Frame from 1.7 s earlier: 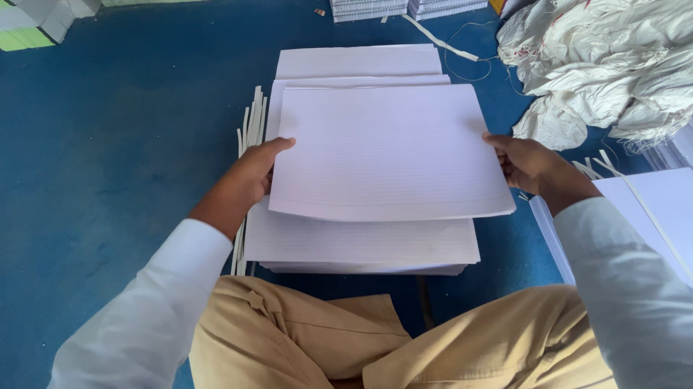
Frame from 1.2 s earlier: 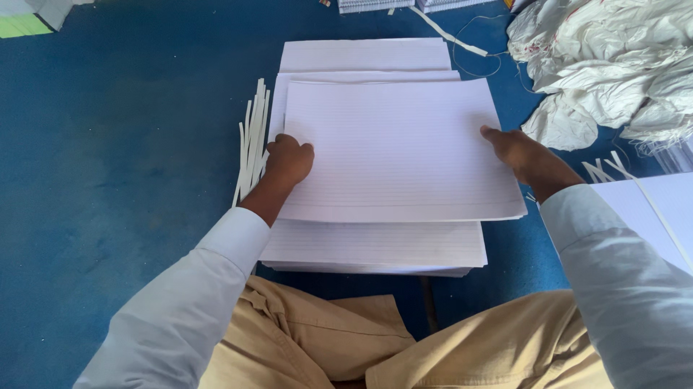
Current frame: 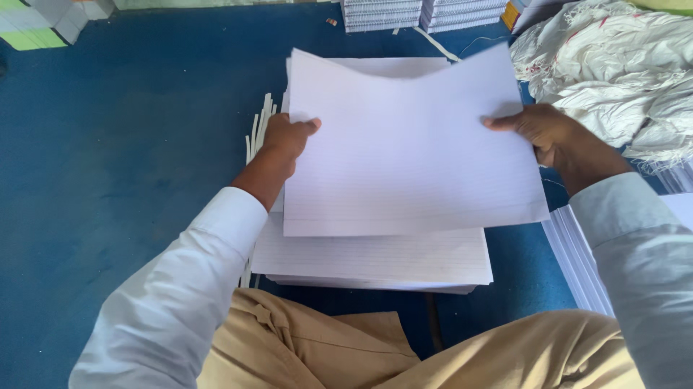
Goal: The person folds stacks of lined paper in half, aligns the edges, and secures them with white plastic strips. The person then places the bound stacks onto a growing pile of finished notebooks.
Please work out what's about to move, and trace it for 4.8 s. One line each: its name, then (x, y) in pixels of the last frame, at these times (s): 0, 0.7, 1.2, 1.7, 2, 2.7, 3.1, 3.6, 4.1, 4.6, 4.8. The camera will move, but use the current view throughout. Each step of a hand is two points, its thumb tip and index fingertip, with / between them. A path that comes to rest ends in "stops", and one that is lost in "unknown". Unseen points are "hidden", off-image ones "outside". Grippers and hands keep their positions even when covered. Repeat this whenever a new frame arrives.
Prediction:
sheaf of white lined paper: (409, 153) (395, 76) (398, 75) (398, 74) (400, 124) (393, 154) (395, 155) (395, 159) (450, 150) (659, 194) outside
left hand: (317, 123)/(307, 126) (285, 96)/(273, 82) (296, 119)/(281, 105) (292, 107)/(282, 90) (302, 120)/(299, 116) (309, 148)/(293, 152) (299, 149)/(293, 153) (295, 156)/(286, 157) (350, 109)/(339, 106) (551, 98)/(539, 88) (619, 118)/(607, 106)
right hand: (484, 124)/(495, 126) (497, 97)/(503, 77) (490, 116)/(491, 103) (488, 124)/(493, 106) (496, 130)/(495, 119) (484, 152)/(482, 156) (496, 154)/(495, 162) (498, 159)/(507, 162) (569, 159)/(569, 159) outside outside

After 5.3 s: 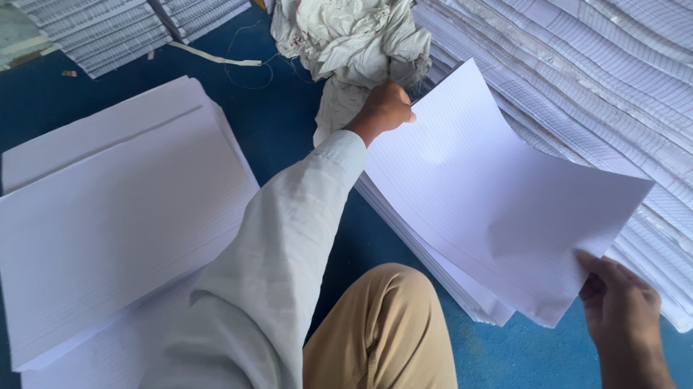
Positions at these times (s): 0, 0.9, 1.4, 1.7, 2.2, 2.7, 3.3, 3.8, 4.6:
sheaf of white lined paper: (498, 200) (481, 202) (478, 203) stops
left hand: (414, 117)/(407, 107) (402, 132)/(388, 133) (401, 133)/(387, 135) (400, 134)/(386, 133) (397, 136)/(381, 135) (399, 140)/(393, 129) (398, 139)/(391, 132) (406, 127)/(397, 134) (418, 120)/(401, 133)
right hand: (594, 256)/(586, 257) (563, 270)/(556, 273) (554, 276)/(548, 279) (552, 274)/(546, 276) (551, 276)/(541, 278) (551, 274)/(543, 273) (550, 271)/(542, 276) (560, 252)/(544, 273) (558, 234)/(529, 264)

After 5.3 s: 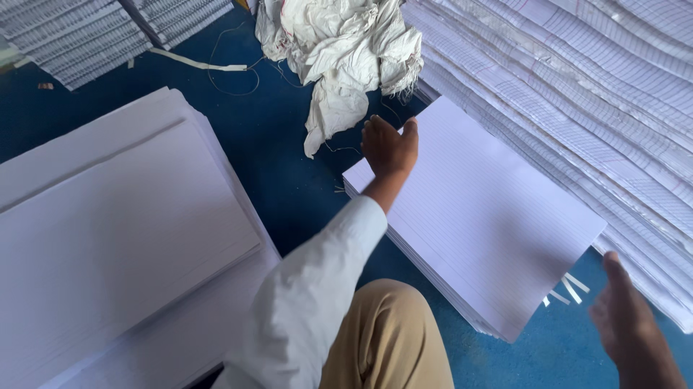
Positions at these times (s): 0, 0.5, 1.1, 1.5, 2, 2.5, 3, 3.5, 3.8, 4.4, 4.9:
left hand: (412, 119)/(369, 114) (456, 187)/(395, 189) (443, 224)/(410, 249) (451, 223)/(412, 247) (457, 220)/(416, 247) (426, 201)/(397, 223) (351, 201)/(333, 213) (331, 211)/(320, 218) (333, 213)/(323, 220) (337, 218)/(326, 223) (293, 200)/(287, 194)
right hand: (620, 257)/(603, 285) (554, 175)/(560, 200) (529, 144)/(540, 153) (528, 146)/(545, 159) (525, 149)/(550, 154) (539, 122)/(550, 136) (424, 156)/(446, 130) (376, 205)/(395, 153) (378, 207)/(396, 157) (378, 204)/(396, 156) (325, 187)/(350, 142)

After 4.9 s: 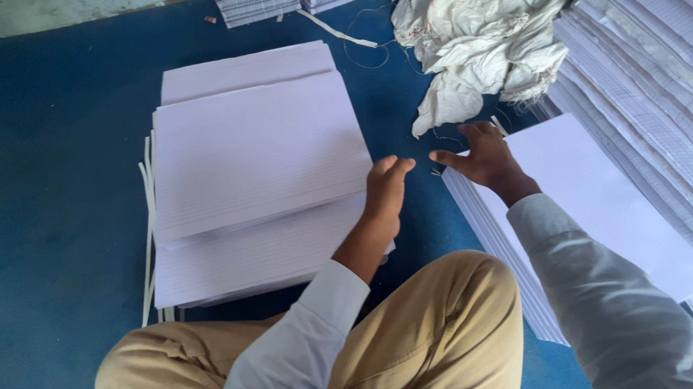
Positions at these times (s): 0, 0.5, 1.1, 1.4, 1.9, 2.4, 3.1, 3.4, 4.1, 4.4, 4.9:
white plastic strip: hidden hidden hidden hidden (152, 252) (148, 251) (108, 247) (71, 221) (259, 134) (339, 137) (515, 143)
left hand: (412, 161)/(396, 160) (285, 160)/(287, 152) (95, 222)/(106, 220) (135, 253)/(136, 256) (159, 269)/(151, 266) (146, 261)/(146, 262) (109, 246)/(118, 248) (69, 209)/(79, 213) (259, 142)/(264, 142) (307, 158)/(307, 163) (388, 157)/(376, 161)
right hand: (433, 161)/(463, 128) (335, 156)/(353, 130) (278, 165)/(302, 169) (280, 171)/(305, 171) (273, 176)/(302, 171) (274, 179)/(303, 171) (273, 173)/(304, 170) (279, 164)/(302, 170) (267, 104)/(253, 121) (380, 96)/(368, 110) (551, 136)/(555, 145)

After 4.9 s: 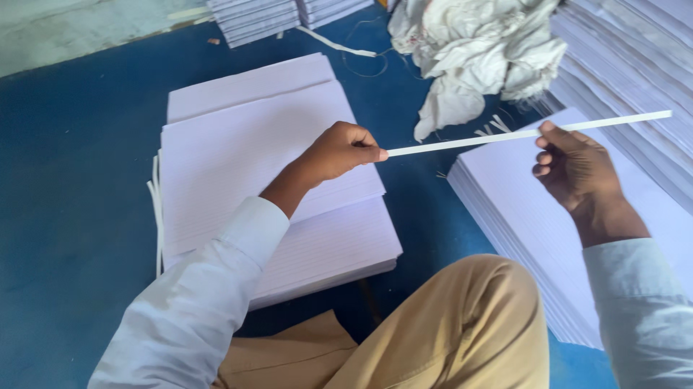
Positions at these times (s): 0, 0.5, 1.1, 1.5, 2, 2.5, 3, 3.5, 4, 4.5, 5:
white plastic strip: (509, 136) (596, 179) (630, 211) (613, 211) (609, 216) (604, 214) (600, 214) (600, 216) (597, 218) stops
left hand: (386, 156)/(375, 161) (441, 148)/(436, 154) (467, 139)/(469, 133) (500, 113)/(489, 107) (511, 116)/(493, 107) (511, 125)/(501, 116) (518, 136)/(506, 133) stops
right hand: (545, 128)/(550, 136) (643, 185)/(631, 189) outside outside outside outside/(689, 312) (682, 299)/(679, 310) (680, 301)/(680, 315) (668, 303)/(692, 350) (668, 308)/outside (674, 305)/(654, 317)

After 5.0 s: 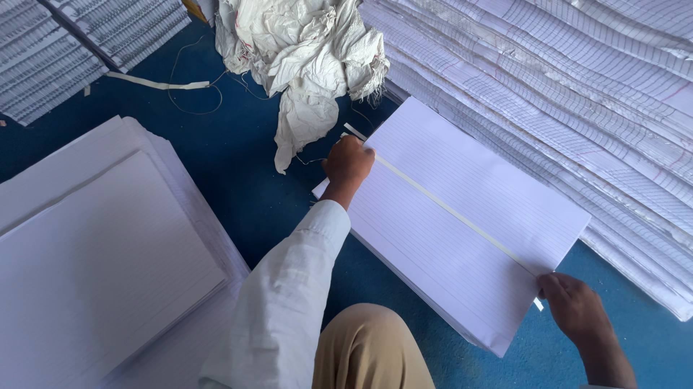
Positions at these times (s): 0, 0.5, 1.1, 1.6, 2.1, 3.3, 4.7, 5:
white plastic strip: (462, 218) (466, 222) (443, 220) stops
left hand: (369, 152)/(361, 149) (370, 144)/(351, 131) (302, 146)/(295, 136) (226, 190)/(218, 173) (215, 286)/(197, 262) (214, 295)/(197, 268) (139, 344)/(128, 322) (155, 331)/(139, 312)
right hand: (549, 277)/(539, 289) (568, 276)/(564, 301) (443, 284)/(480, 295) (419, 286)/(450, 291) (288, 246)/(305, 243) (241, 253)/(257, 256) (238, 274)/(232, 241) (244, 270)/(240, 248)

